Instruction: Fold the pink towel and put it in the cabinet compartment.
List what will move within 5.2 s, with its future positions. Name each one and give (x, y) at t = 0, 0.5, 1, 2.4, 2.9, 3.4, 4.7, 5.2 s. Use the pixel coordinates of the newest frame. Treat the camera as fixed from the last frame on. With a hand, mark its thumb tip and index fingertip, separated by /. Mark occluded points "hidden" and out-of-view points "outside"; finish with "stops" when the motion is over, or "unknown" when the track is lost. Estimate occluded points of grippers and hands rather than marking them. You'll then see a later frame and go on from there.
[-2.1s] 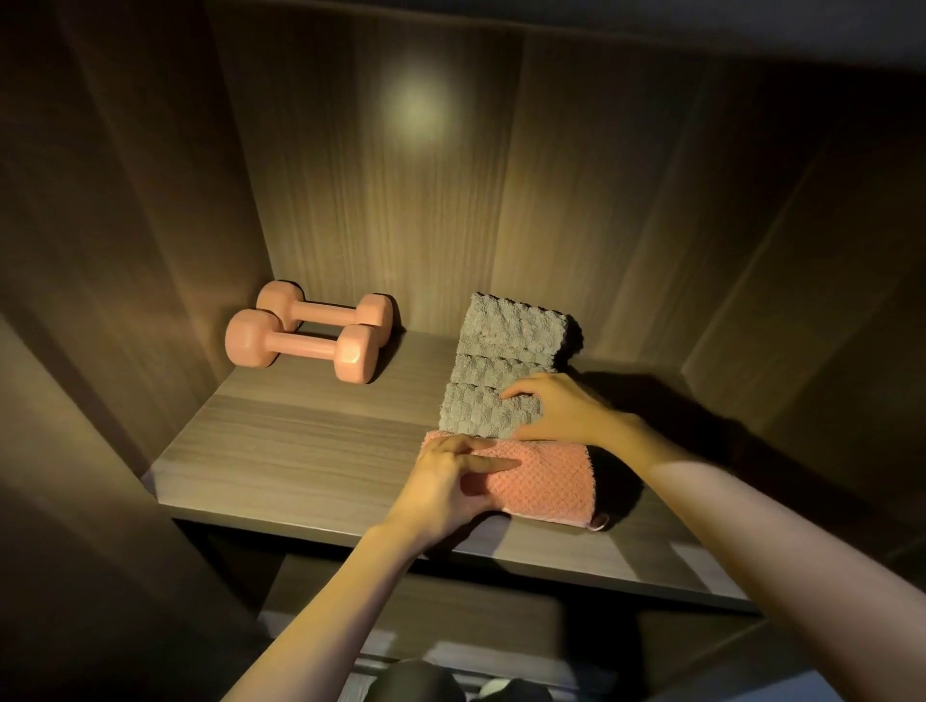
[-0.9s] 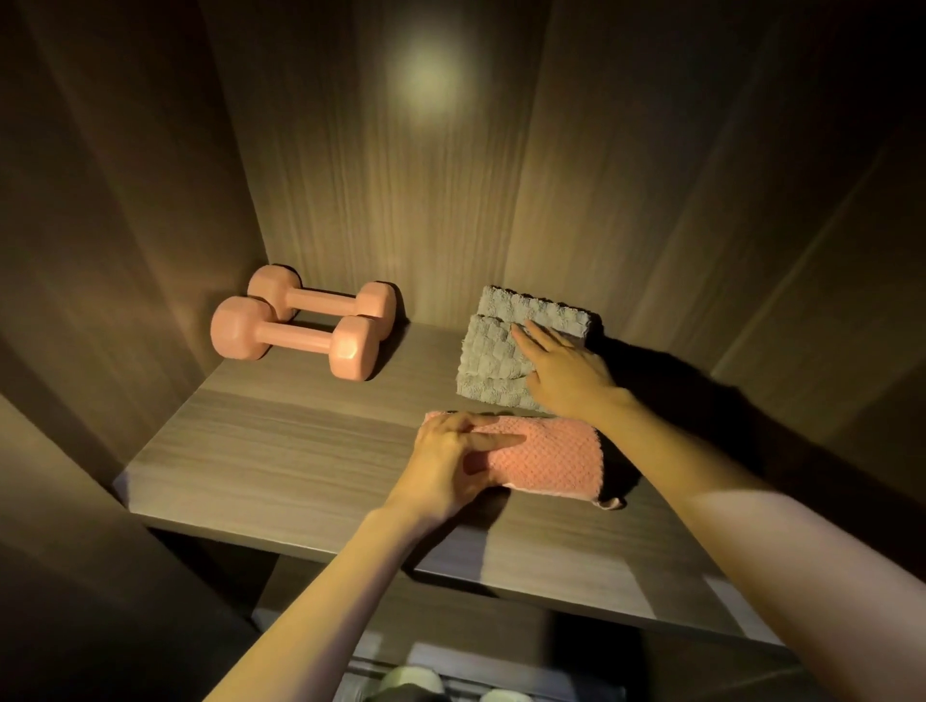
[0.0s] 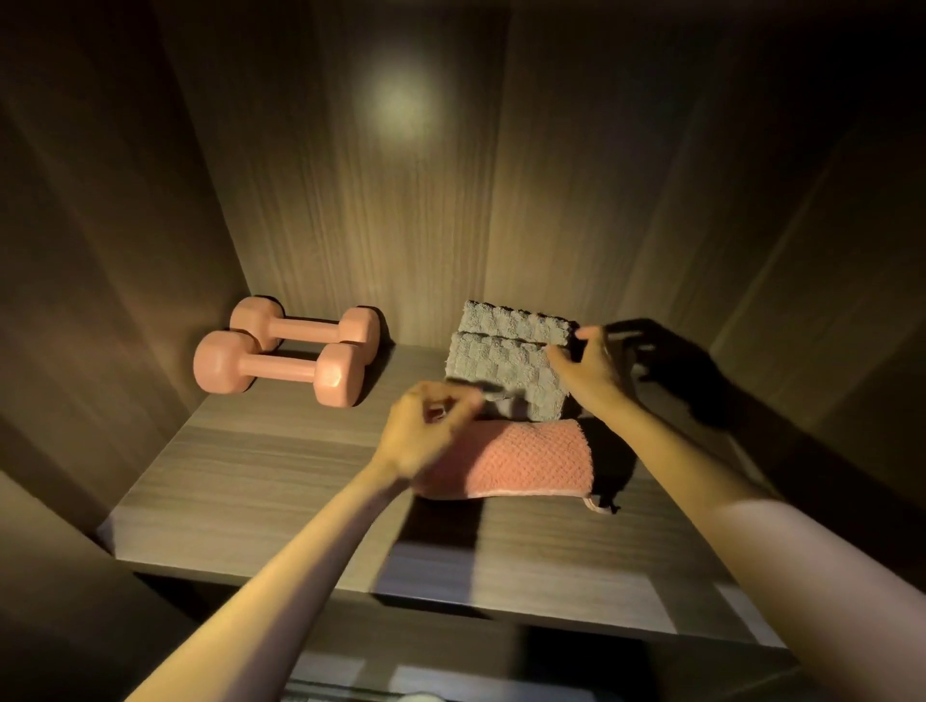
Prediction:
gray textured towel: (505, 368) (508, 354) (693, 486) (741, 638) (729, 606) (714, 592) (715, 578) (572, 403)
left hand: (487, 401)/(488, 392) (483, 372)/(444, 335) (644, 507)/(622, 452) (660, 654)/(660, 615) (655, 555)/(624, 597) (666, 563)/(665, 541) (654, 534)/(625, 548) (521, 379)/(514, 392)
right hand: (548, 346)/(576, 335) (538, 364)/(556, 338) (747, 503)/(756, 488) (765, 692)/(758, 653) (766, 596)/(769, 591) (749, 599)/(712, 550) (742, 580)/(740, 567) (626, 392)/(610, 385)

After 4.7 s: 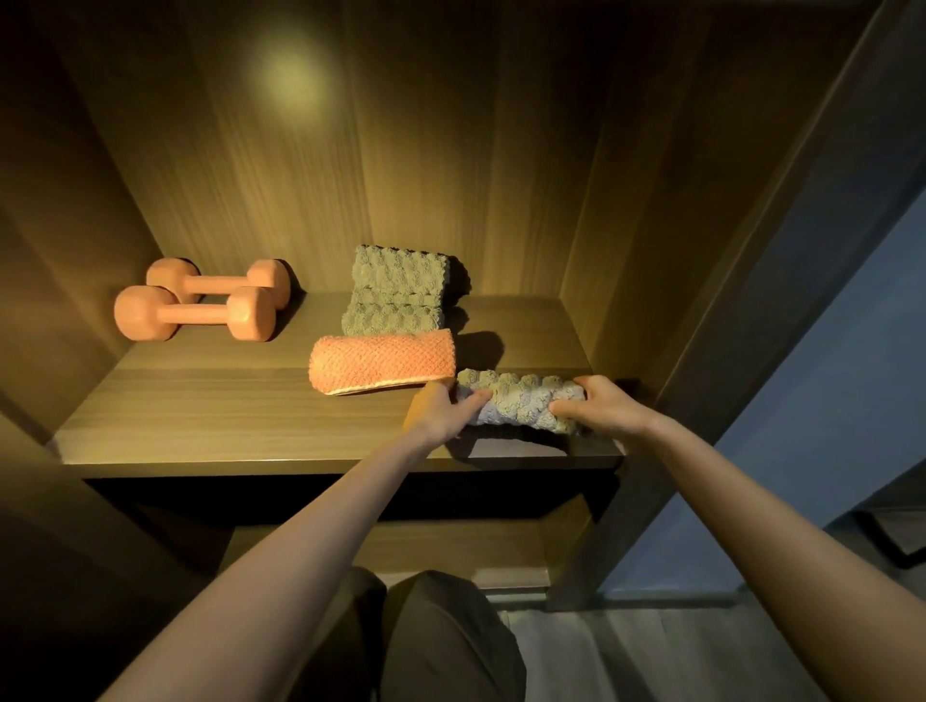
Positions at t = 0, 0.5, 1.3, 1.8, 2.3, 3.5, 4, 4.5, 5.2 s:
pink towel: (382, 362) (382, 362) (382, 362) (382, 362) (382, 362) (385, 360) (386, 354) (410, 352) (410, 352)
gray textured towel: (519, 401) (421, 298) (396, 298) (394, 299) (395, 299) (384, 294) stops
left hand: (489, 386)/(471, 401) (381, 284)/(383, 299) (364, 294)/(379, 273) (394, 316)/(405, 294) (394, 318)/(404, 296) (363, 374)/(370, 337) (355, 363)/(369, 330) (373, 376)/(362, 310) (470, 462)/(451, 342)
right hand: (549, 408)/(551, 402) (465, 289)/(460, 289) (431, 289)/(438, 274) (421, 263)/(438, 254) (419, 261)/(444, 264) (428, 378)/(404, 348) (427, 376)/(407, 342) (447, 379)/(439, 322) (593, 490)/(583, 368)

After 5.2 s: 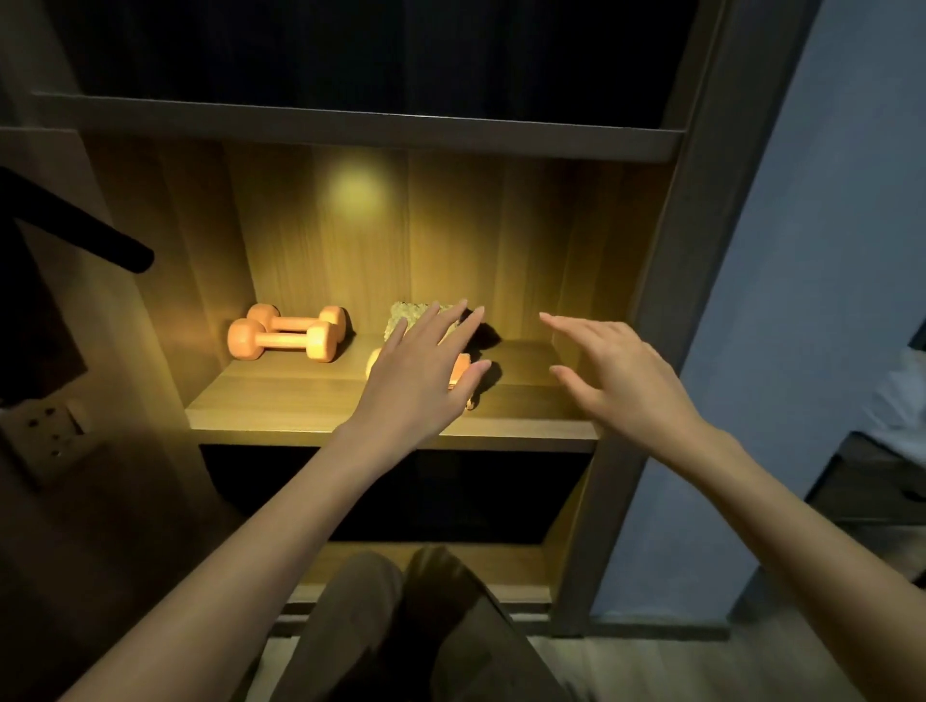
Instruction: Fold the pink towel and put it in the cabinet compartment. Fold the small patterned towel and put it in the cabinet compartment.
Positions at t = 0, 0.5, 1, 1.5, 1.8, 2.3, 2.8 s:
left hand: (488, 357)/(479, 300) (576, 362)/(580, 313) (787, 294)/(801, 264) outside outside outside outside
right hand: (549, 367)/(542, 307) (621, 367)/(613, 331) (856, 293)/(857, 270) outside outside outside outside

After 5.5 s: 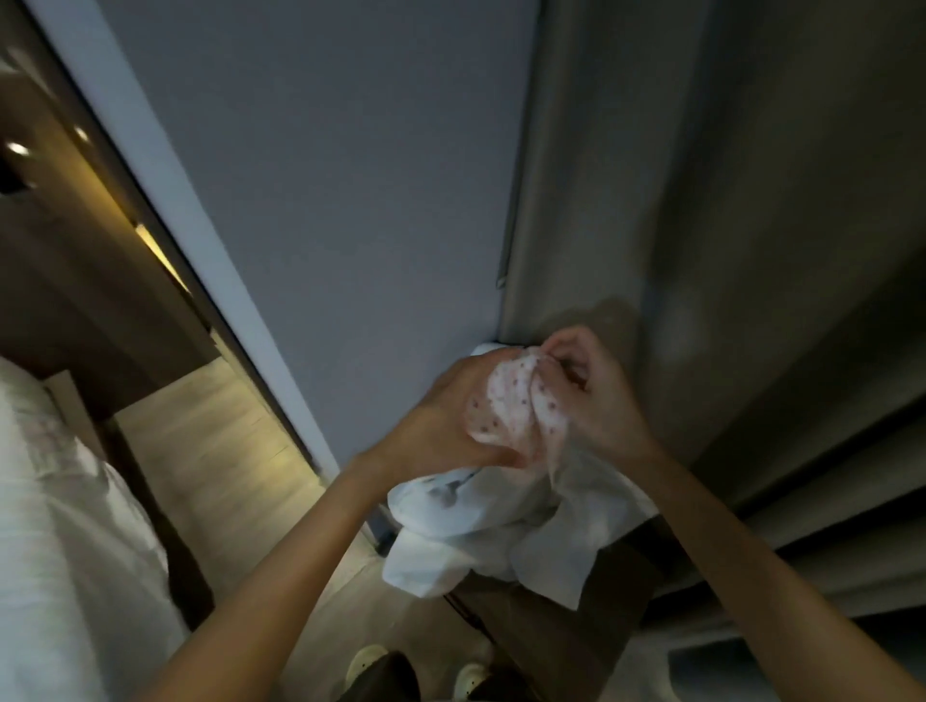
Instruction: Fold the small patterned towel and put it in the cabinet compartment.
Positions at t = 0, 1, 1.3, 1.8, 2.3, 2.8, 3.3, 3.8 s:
small dotted patterned towel: (517, 405) (298, 530) (106, 477) (6, 377) outside (90, 230) (149, 207) (150, 243)
left hand: (533, 456)/(521, 341) (275, 431)/(279, 431) (85, 390)/(94, 402) outside outside (67, 190)/(74, 202) (120, 172)/(119, 176) (126, 224)/(125, 234)
right hand: (543, 361)/(545, 351) (277, 467)/(286, 442) (107, 420)/(119, 403) (13, 322)/(10, 310) (51, 243)/(51, 245) (116, 210)/(126, 219) (178, 206)/(197, 219) (153, 256)/(157, 257)

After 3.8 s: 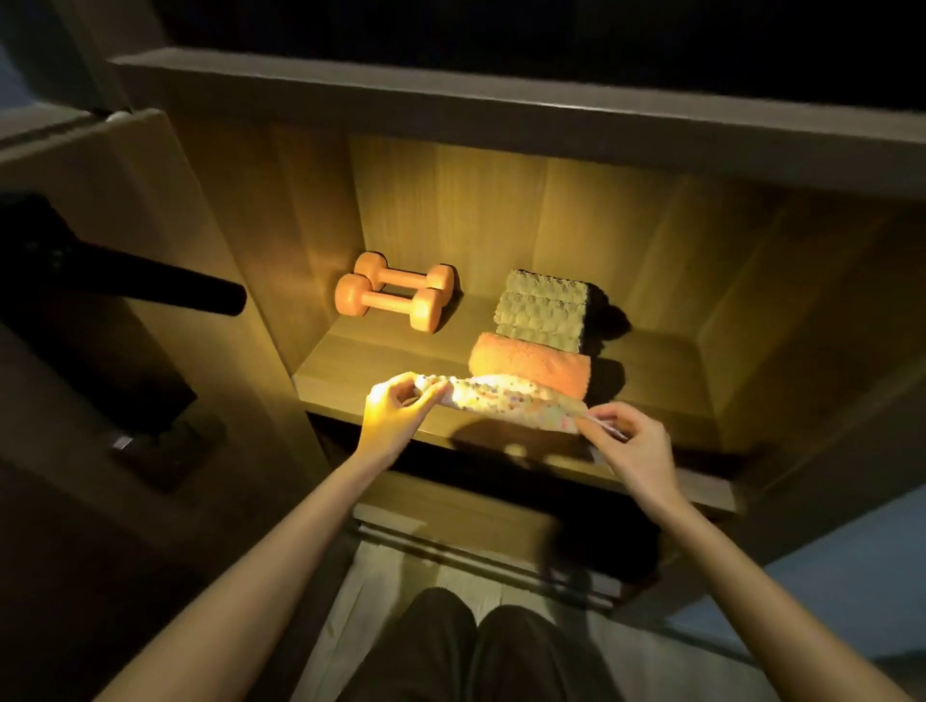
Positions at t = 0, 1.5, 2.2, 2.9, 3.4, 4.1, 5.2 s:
small dotted patterned towel: (509, 401) (502, 426) (521, 438) (635, 448) (643, 419) (645, 433) (648, 429)
left hand: (445, 384)/(432, 406) (444, 381)/(431, 378) (459, 460)/(486, 427) (584, 492)/(602, 467) (604, 469)/(639, 447) (599, 484)/(619, 464) (612, 446)/(608, 429)
right hand: (576, 420)/(578, 418) (567, 412)/(575, 405) (558, 466)/(546, 451) (663, 450)/(660, 456) (651, 412)/(651, 378) (665, 496)/(657, 478) (678, 492)/(669, 459)

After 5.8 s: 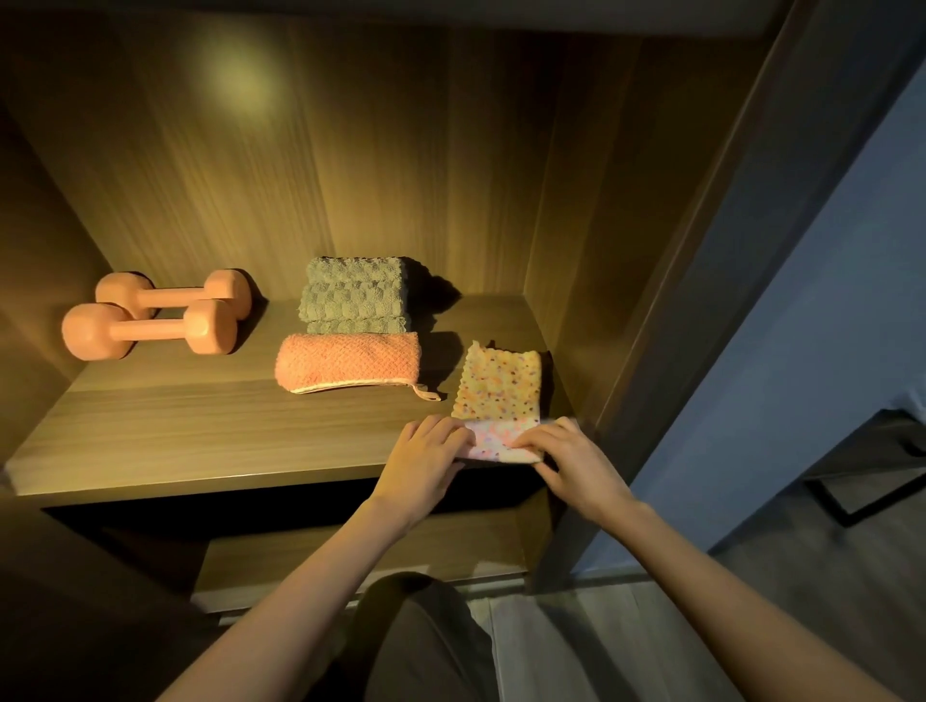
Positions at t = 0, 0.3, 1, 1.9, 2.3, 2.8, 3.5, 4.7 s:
small dotted patterned towel: (498, 405) (494, 404) (486, 411) (486, 420) (484, 424) (483, 430) (481, 429) (358, 414)
left hand: (465, 460)/(474, 440) (463, 439)/(458, 437) (452, 424)/(452, 406) (455, 419)/(449, 416) (453, 421)/(456, 405) (452, 453)/(463, 433) (455, 419)/(465, 393) (331, 416)/(332, 413)
right hand: (528, 462)/(511, 441) (536, 440)/(528, 426) (528, 435)/(514, 405) (521, 418)/(516, 414) (519, 433)/(506, 411) (519, 449)/(504, 431) (517, 426)/(501, 411) (383, 405)/(386, 400)

